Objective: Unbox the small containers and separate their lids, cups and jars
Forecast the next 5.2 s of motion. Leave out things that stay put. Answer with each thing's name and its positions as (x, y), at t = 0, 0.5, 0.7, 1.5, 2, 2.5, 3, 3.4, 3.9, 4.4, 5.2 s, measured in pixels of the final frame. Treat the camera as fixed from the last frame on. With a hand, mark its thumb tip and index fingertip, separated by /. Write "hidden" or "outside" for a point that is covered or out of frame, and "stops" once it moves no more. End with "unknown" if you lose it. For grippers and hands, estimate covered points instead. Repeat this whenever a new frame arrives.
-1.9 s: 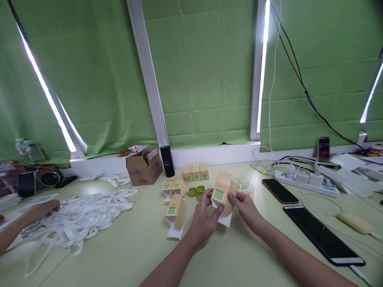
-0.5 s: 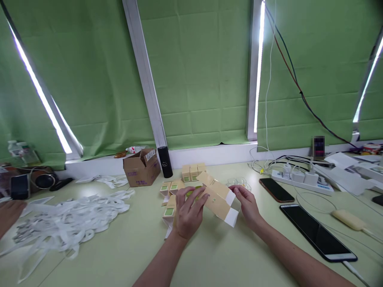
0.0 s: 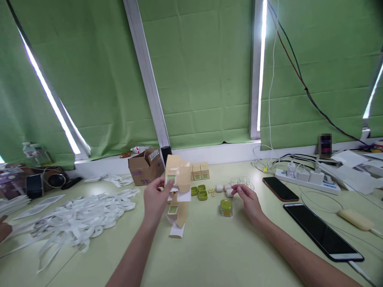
beige paper carton with green label: (177, 175) (157, 212) (163, 211) hidden hidden (163, 213) stops
clear square jar: (226, 211) (226, 211) (226, 211) (226, 211) (226, 211) (225, 210) (220, 209) (220, 200) (226, 199) (220, 197) (219, 199)
green square lid: (226, 204) (226, 204) (226, 204) (226, 204) (226, 204) (226, 204) (220, 204) (220, 195) (225, 194) (217, 200) (217, 202)
small gold ring handle: hidden hidden hidden hidden hidden hidden hidden hidden hidden (212, 195) (212, 203)
left hand: (173, 180)/(170, 182) (154, 209)/(150, 211) (160, 210)/(156, 214) (180, 219)/(185, 203) (181, 217)/(183, 201) (215, 213)/(217, 199) (218, 214)/(219, 200) (214, 199)/(213, 193) (216, 199)/(218, 195) (220, 204)/(216, 195) (215, 209)/(217, 195)
right hand: (237, 186)/(233, 189) (236, 187)/(231, 190) (235, 187)/(231, 191) (233, 189)/(230, 192) (233, 189)/(229, 192) (233, 213)/(224, 196) (225, 214)/(220, 196) (223, 201)/(223, 190) (231, 194)/(226, 188) (224, 200)/(224, 190) (224, 208)/(219, 194)

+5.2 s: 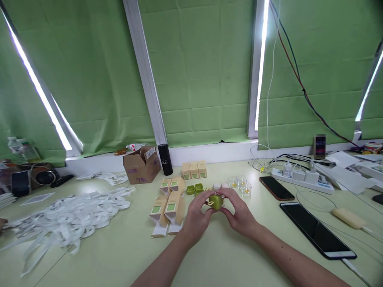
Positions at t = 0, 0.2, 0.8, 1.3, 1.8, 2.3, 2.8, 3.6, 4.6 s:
clear square jar: (217, 199) (218, 199) (217, 201) (216, 202) (217, 200) (229, 183) (240, 191) stops
green square lid: (215, 202) (217, 201) (214, 201) (212, 201) (199, 194) (198, 194) (199, 194) (199, 194) (211, 203)
small white inner cup: hidden hidden hidden hidden (204, 193) (204, 192) (204, 193) (205, 193) (217, 203)
left hand: (213, 208)/(215, 194) (214, 207)/(216, 194) (207, 199)/(211, 201) (206, 199)/(209, 201) (198, 189)/(197, 194) (199, 192)/(195, 194) (200, 191)/(196, 195) (200, 191)/(197, 194) (215, 199)/(213, 202)
right hand: (222, 207)/(217, 193) (223, 207)/(218, 193) (219, 209)/(214, 194) (218, 210)/(213, 194) (223, 207)/(218, 193) (235, 188)/(232, 188) (243, 190)/(239, 191) (240, 195)/(235, 197) (219, 209)/(215, 195)

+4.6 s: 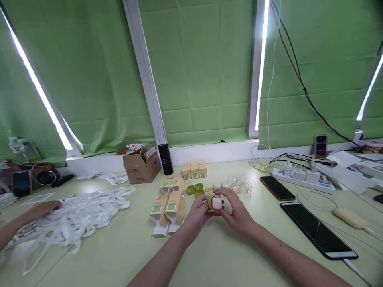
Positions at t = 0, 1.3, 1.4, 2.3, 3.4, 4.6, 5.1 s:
green square lid: (211, 203) (213, 199) (213, 199) (213, 193) (211, 199) stops
small white inner cup: (217, 203) (212, 204) (212, 203) (218, 194) (216, 202) stops
left hand: (215, 199)/(213, 201) (211, 207)/(213, 197) (210, 207)/(212, 196) (211, 202)/(207, 187) (211, 201)/(215, 195) (215, 210)/(215, 195) (216, 210)/(215, 196)
right hand: (220, 209)/(215, 195) (222, 207)/(220, 192) (223, 206)/(221, 191) (217, 194)/(214, 189) (219, 204)/(211, 196) (223, 204)/(214, 193) (218, 203)/(214, 196)

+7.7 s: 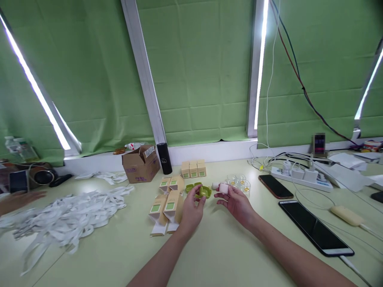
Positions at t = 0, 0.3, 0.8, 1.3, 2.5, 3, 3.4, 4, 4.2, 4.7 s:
green square lid: (205, 191) (204, 191) (201, 190) (200, 189) (202, 190) (204, 189) (209, 192) (217, 196) stops
small white inner cup: (224, 188) (224, 188) (224, 189) (216, 188) (217, 190) (217, 191) hidden hidden hidden hidden
left hand: (205, 196)/(202, 186) (204, 195)/(201, 186) (202, 194)/(198, 185) (201, 193)/(197, 185) (202, 195)/(198, 185) (205, 195)/(199, 186) (207, 193)/(211, 196) (210, 198)/(208, 189) (210, 199)/(210, 192) (209, 199)/(210, 197)
right hand: (228, 186)/(220, 187) (227, 188)/(222, 184) (223, 191)/(225, 180) (222, 190)/(214, 188) (224, 194)/(217, 189) (219, 195)/(213, 189) (214, 203)/(212, 187) (216, 203)/(216, 191) stops

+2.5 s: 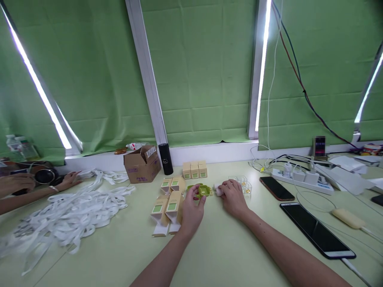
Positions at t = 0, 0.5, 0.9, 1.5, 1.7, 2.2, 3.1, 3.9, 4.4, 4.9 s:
green square lid: (204, 191) (206, 190) (212, 193) (219, 197) (219, 197) (218, 199) (218, 199) (215, 197) (216, 202) (217, 202)
left hand: (204, 196)/(200, 186) (207, 195)/(201, 186) (210, 194)/(213, 197) (213, 198)/(210, 190) (212, 200)/(213, 193) (211, 200)/(212, 198) (213, 205)/(212, 197) (213, 204)/(213, 192) (216, 209)/(216, 197) (216, 208)/(217, 197)
right hand: (226, 195)/(219, 190) (221, 196)/(215, 190) (216, 204)/(215, 188) (218, 204)/(218, 192) (219, 205)/(217, 191) (219, 206)/(216, 193) (218, 206)/(215, 192) (220, 204)/(215, 191) (222, 202)/(215, 200) (223, 200)/(218, 202)

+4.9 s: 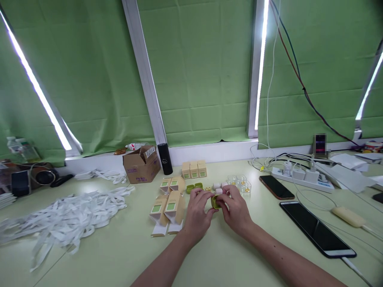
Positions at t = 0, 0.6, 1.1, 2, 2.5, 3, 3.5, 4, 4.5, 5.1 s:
green square lid: (215, 202) (212, 198) (205, 193) (195, 187) (195, 187) (190, 181) (190, 195) (191, 195) hidden hidden
small gold ring handle: hidden (216, 200) (215, 196) (206, 192) stops
left hand: (214, 208)/(216, 196) (210, 204)/(211, 193) (204, 199)/(203, 187) (191, 186)/(192, 192) (192, 187)/(194, 193) (190, 185)/(191, 188) (186, 197)/(189, 203) (186, 203)/(191, 205) (186, 205)/(192, 208) (196, 207)/(200, 206)
right hand: (222, 200)/(217, 202) (221, 200)/(216, 201) (223, 200)/(217, 201) (210, 192)/(207, 195) (216, 204)/(214, 207) (215, 213)/(213, 216) stops

